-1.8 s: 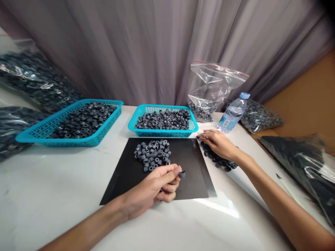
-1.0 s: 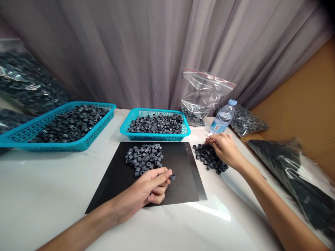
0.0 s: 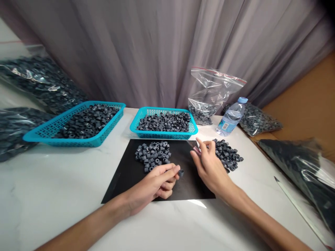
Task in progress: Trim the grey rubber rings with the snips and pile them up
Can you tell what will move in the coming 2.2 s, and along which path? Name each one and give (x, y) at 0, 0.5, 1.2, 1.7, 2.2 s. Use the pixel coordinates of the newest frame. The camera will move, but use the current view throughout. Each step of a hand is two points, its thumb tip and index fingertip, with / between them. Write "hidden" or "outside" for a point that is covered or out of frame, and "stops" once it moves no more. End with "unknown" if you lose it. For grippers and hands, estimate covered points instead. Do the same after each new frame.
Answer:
pink-handled thread snips: (197, 149) (187, 159) (181, 159) stops
handful of grey rubber rings: (180, 174) (175, 171) (169, 178) (169, 180) (166, 177)
left hand: (181, 166)/(174, 178) (180, 165)/(175, 176) (178, 161)/(178, 174) (176, 164)/(176, 176) (169, 156)/(175, 173)
right hand: (194, 152)/(194, 140) (188, 162)/(185, 155) (180, 176)/(177, 172) (184, 171)/(176, 172) (187, 168)/(179, 165)

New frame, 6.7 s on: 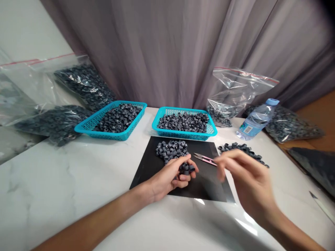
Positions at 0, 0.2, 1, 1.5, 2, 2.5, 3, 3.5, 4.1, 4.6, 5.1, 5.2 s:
handful of grey rubber rings: (186, 169) (186, 168) (183, 161) (183, 161) (184, 164) (189, 168) (188, 167) (187, 164) (190, 170) (185, 177) stops
left hand: (193, 154)/(195, 169) (194, 154)/(197, 168) (191, 150)/(198, 160) (190, 147)/(198, 161) (193, 152)/(197, 164) (197, 155)/(198, 167) (198, 158)/(196, 166) (198, 158)/(194, 166) (202, 163)/(197, 170) (195, 171)/(198, 170) (193, 165)/(192, 170) (194, 165)/(192, 171)

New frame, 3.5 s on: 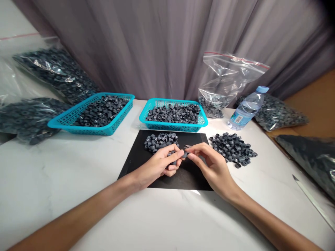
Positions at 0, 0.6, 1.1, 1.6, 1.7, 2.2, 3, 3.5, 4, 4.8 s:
handful of grey rubber rings: (174, 158) (177, 163) (173, 171) (172, 170) (173, 169) (177, 169) (177, 165) stops
left hand: (185, 151)/(181, 159) (189, 156)/(185, 163) (183, 164)/(185, 163) (181, 158)/(179, 164) (182, 158)/(180, 164) (182, 159)/(184, 162) (187, 154)/(186, 161) (185, 156)/(188, 159) (188, 153)/(190, 162) (186, 152)/(189, 161)
right hand: (191, 156)/(187, 153) (189, 156)/(187, 153) (179, 166)/(176, 167) (180, 167)/(176, 168) (181, 166)/(177, 168) (186, 163)/(181, 157) (195, 157)/(188, 153) (192, 161)/(187, 158) (191, 156)/(191, 160) (197, 159)/(195, 158)

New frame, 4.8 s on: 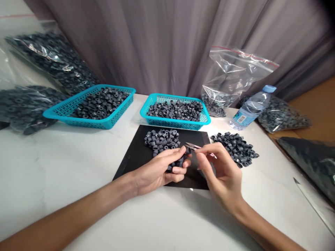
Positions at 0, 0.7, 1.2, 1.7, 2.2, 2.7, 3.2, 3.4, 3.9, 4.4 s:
handful of grey rubber rings: (178, 162) (178, 164) (176, 161) (179, 165) (178, 164) (179, 165) (177, 164) (177, 164) (170, 157) (175, 166)
single grey rubber ring: hidden hidden hidden hidden hidden hidden (194, 155) (194, 163) (193, 181) (186, 164)
left hand: (188, 148)/(190, 158) (191, 151)/(184, 161) (189, 148)/(183, 157) (191, 151)/(190, 159) (192, 151)/(186, 159) (192, 154)/(191, 160) (187, 148)/(189, 161) (187, 147)/(189, 162) (178, 142)/(182, 154) (187, 154)/(186, 162)
right hand: (199, 156)/(197, 155) (193, 158)/(190, 161) (200, 155)/(190, 151) (195, 160)/(196, 144) (194, 159)/(197, 144) (196, 157)/(193, 141) (195, 155)/(193, 152) (198, 153)/(187, 154) (196, 188)/(192, 175) (190, 164)/(190, 167)

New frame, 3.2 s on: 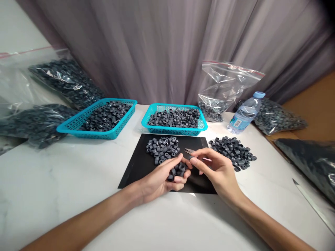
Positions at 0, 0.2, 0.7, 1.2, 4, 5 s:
handful of grey rubber rings: (177, 171) (177, 170) (171, 164) (175, 172) hidden hidden
single grey rubber ring: (193, 161) (193, 169) (193, 186) (186, 170) hidden hidden
small heap of grey rubber rings: (163, 148) (163, 148) (163, 148) (163, 148) (163, 148) (155, 145)
left hand: (186, 155)/(188, 167) (186, 154)/(188, 168) (178, 150)/(182, 161) (186, 160)/(186, 168) (220, 85)/(219, 81) (176, 145)/(178, 140)
right hand: (193, 161)/(192, 159) (195, 160)/(186, 161) (196, 193)/(192, 180) (189, 170)/(189, 173) (180, 153)/(182, 155) (189, 158)/(185, 162)

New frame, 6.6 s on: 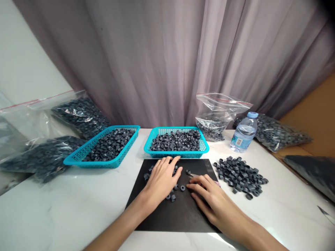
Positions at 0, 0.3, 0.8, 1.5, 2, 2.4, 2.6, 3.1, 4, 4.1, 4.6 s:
pink-handled thread snips: (197, 176) (197, 176) (204, 174) (213, 181) stops
single grey rubber ring: hidden hidden hidden hidden hidden (182, 181) (185, 179) (190, 168) (186, 163) (185, 163) (182, 163)
small heap of grey rubber rings: (163, 181) (165, 179) (158, 178) (156, 180) (155, 179) (162, 186) stops
left hand: (180, 167)/(180, 158) (181, 166)/(183, 166) (181, 179)/(184, 180) (181, 183)/(185, 180) (179, 183)/(183, 185) (182, 183)/(184, 184) (186, 182)/(187, 180) (190, 172)/(189, 168) (184, 164)/(190, 159) (184, 164)/(190, 160) (181, 163)/(187, 161)
right hand: (196, 193)/(185, 187) (198, 191)/(188, 187) (200, 184)/(197, 184) (196, 190)/(188, 178) (198, 192)/(190, 192) (198, 190)/(191, 192) (199, 190)/(193, 189) (203, 187)/(196, 183) (199, 188)/(196, 189) (199, 189)/(196, 190) (197, 193)/(192, 193)

